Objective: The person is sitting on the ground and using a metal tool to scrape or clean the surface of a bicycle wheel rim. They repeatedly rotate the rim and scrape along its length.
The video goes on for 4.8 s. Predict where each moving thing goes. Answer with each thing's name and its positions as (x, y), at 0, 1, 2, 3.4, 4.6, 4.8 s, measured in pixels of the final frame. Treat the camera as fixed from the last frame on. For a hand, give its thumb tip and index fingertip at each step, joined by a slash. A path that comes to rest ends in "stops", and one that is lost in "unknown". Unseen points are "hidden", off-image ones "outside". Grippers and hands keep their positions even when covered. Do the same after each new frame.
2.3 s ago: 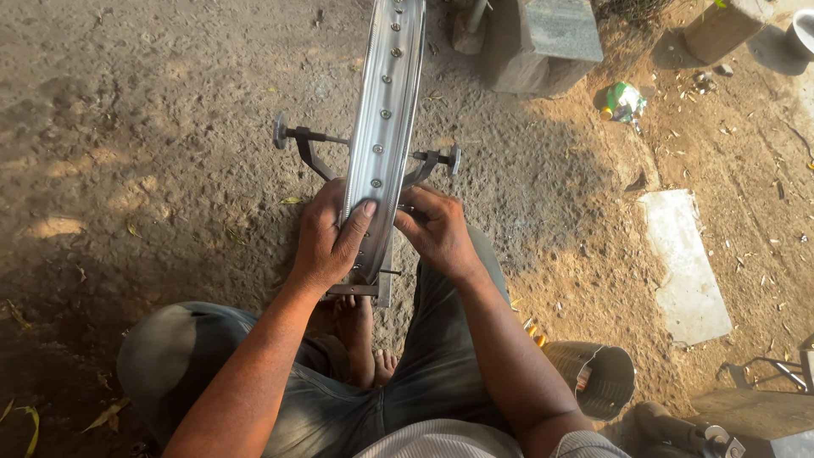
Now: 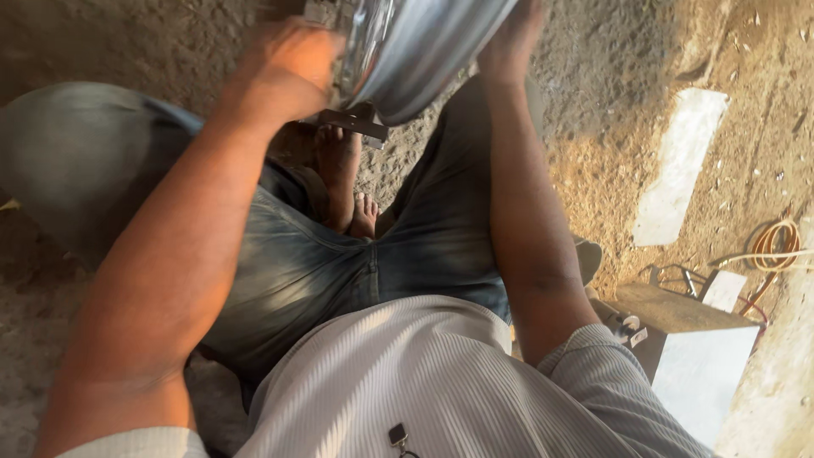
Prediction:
silver spoked wheel rim: (413, 51) (439, 49) (443, 48) (456, 49) (461, 41) (461, 41)
left hand: (330, 83)/(338, 52) (314, 61)/(317, 70) (309, 48)/(323, 46) (368, 119)/(357, 97) (390, 104)/(369, 63) (392, 105)/(369, 62)
right hand: outside (512, 3)/outside (504, 5)/outside (501, 10)/(490, 2) (482, 7)/(478, 1) (492, 6)/outside

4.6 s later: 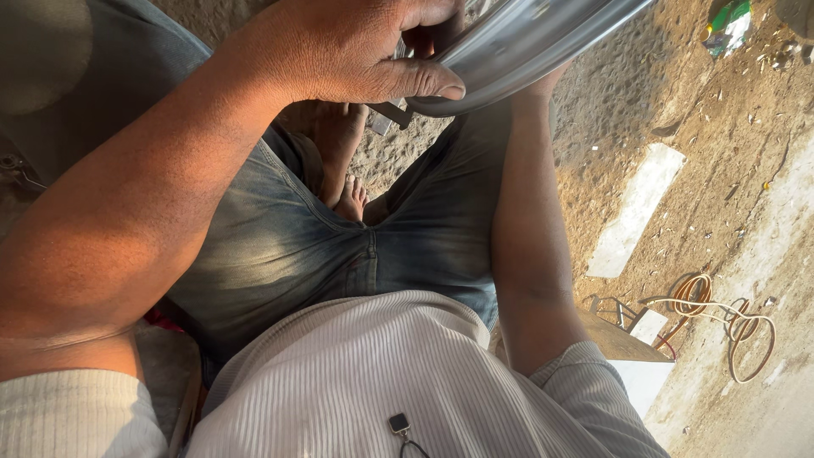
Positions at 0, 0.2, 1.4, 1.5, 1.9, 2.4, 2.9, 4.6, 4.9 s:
silver spoked wheel rim: (521, 48) (522, 49) (521, 49) (521, 51) (521, 52) (526, 51) (519, 55) outside outside
left hand: (453, 93)/(443, 40) (455, 95)/(444, 40) (451, 98)/(436, 44) (447, 98)/(433, 44) (446, 101)/(432, 46) (458, 71)/(440, 28) (414, 104)/(409, 51) (380, 112)/(391, 48) (376, 89)/(397, 65)
right hand: (540, 20)/(538, 13) (550, 23)/(545, 12) (554, 24)/(542, 11) (552, 22)/(541, 12) (553, 25)/(543, 15) (560, 27)/(545, 11) (561, 32)/(539, 12) unknown

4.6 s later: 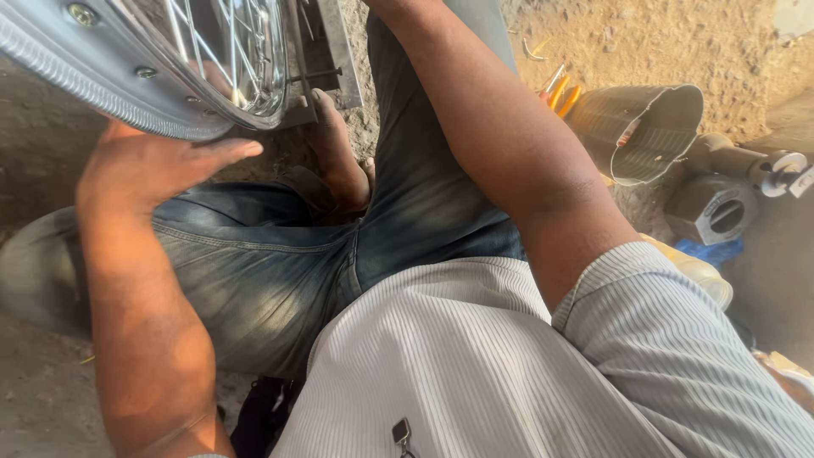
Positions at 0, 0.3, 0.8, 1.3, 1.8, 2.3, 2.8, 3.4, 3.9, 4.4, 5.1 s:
silver spoked wheel rim: (159, 64) (161, 63) outside outside outside outside outside outside outside outside outside
left hand: (256, 148)/(225, 90) (238, 133)/(243, 97) (159, 68)/(170, 41) (94, 11)/outside (137, 31)/(161, 4) (132, 8)/outside (148, 16)/outside (140, 22)/outside (152, 13)/outside (106, 23)/outside outside

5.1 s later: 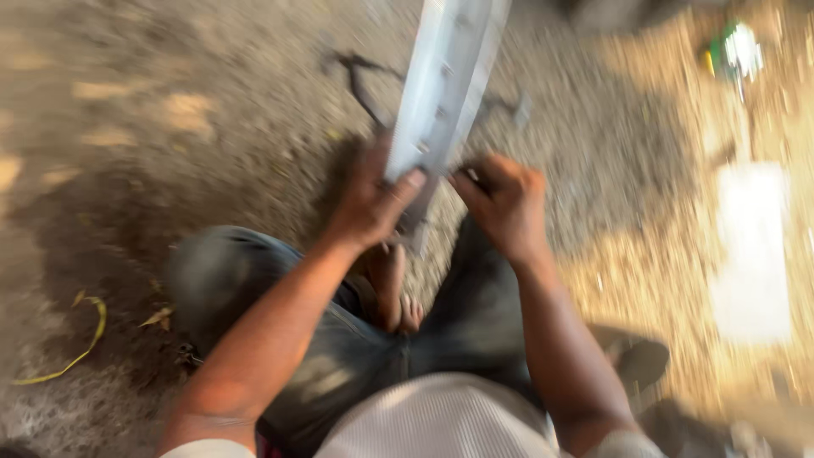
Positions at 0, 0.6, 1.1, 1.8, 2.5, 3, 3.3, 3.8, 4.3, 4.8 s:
silver spoked wheel rim: (439, 89) (453, 78) (435, 122) (451, 84) (443, 81) (429, 84) (425, 86) (419, 70) (444, 94) (449, 71)
small metal hand tool: (463, 173) (477, 136) (455, 187) (445, 203) (446, 199) (447, 196) (453, 190) (448, 181) (520, 80) (519, 62)
left hand: (413, 180)/(415, 142) (412, 189)/(415, 144) (412, 182)/(425, 148) (414, 179)/(424, 172) (407, 179)/(421, 173) (415, 178)/(421, 166) (407, 180)/(413, 170) (403, 165)/(400, 144) (468, 13)/(446, 35) (446, 120)/(441, 102)
right hand: (456, 183)/(470, 182) (464, 138)/(467, 118) (467, 184)/(479, 196) (452, 202)/(454, 231) (439, 183)/(443, 156) (427, 208)/(461, 206) (446, 204)/(456, 183) (465, 191)/(467, 182) (528, 91)/(524, 83) (529, 74)/(519, 68)

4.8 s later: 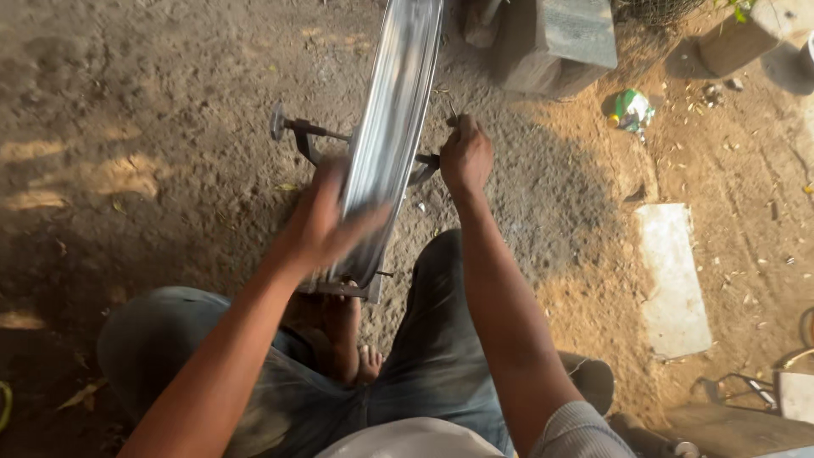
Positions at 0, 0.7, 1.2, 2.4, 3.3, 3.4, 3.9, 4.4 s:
silver spoked wheel rim: (388, 140) (372, 178) stops
small metal hand tool: (453, 122) (428, 196) (405, 209) (405, 218) (400, 219) stops
left hand: (387, 189)/(382, 171) (303, 241)/(297, 208) (305, 241)/(298, 209) (310, 240)/(303, 219) (312, 240)/(306, 222) stops
right hand: (462, 132)/(453, 127) (434, 197)/(423, 195) (413, 214)/(403, 217) (398, 218)/(399, 220) (395, 221)/(398, 222) (395, 222)/(397, 221) (392, 222)/(395, 221) (389, 221)/(397, 225)

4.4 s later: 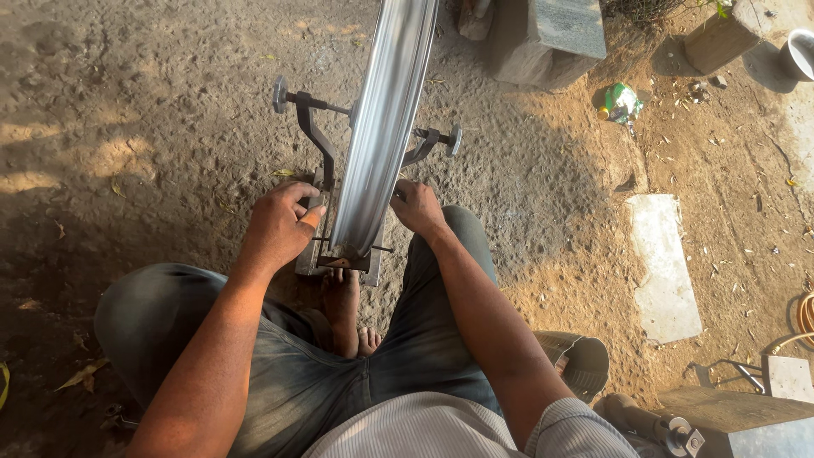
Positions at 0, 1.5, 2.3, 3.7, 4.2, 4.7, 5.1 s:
small metal hand tool: (398, 193) (397, 196) (396, 197) (398, 196) (388, 198) (372, 207) (371, 206)
left hand: (321, 210)/(316, 191) (323, 210)/(316, 192) (319, 206)/(277, 153) (305, 217)/(300, 191) (314, 215)/(301, 187) unknown
right hand: (392, 195)/(399, 200) (386, 197)/(393, 200) (388, 201)/(392, 199) (386, 200)/(388, 197) (382, 201)/(386, 199) (382, 213)/(383, 211) (377, 213)/(379, 214)

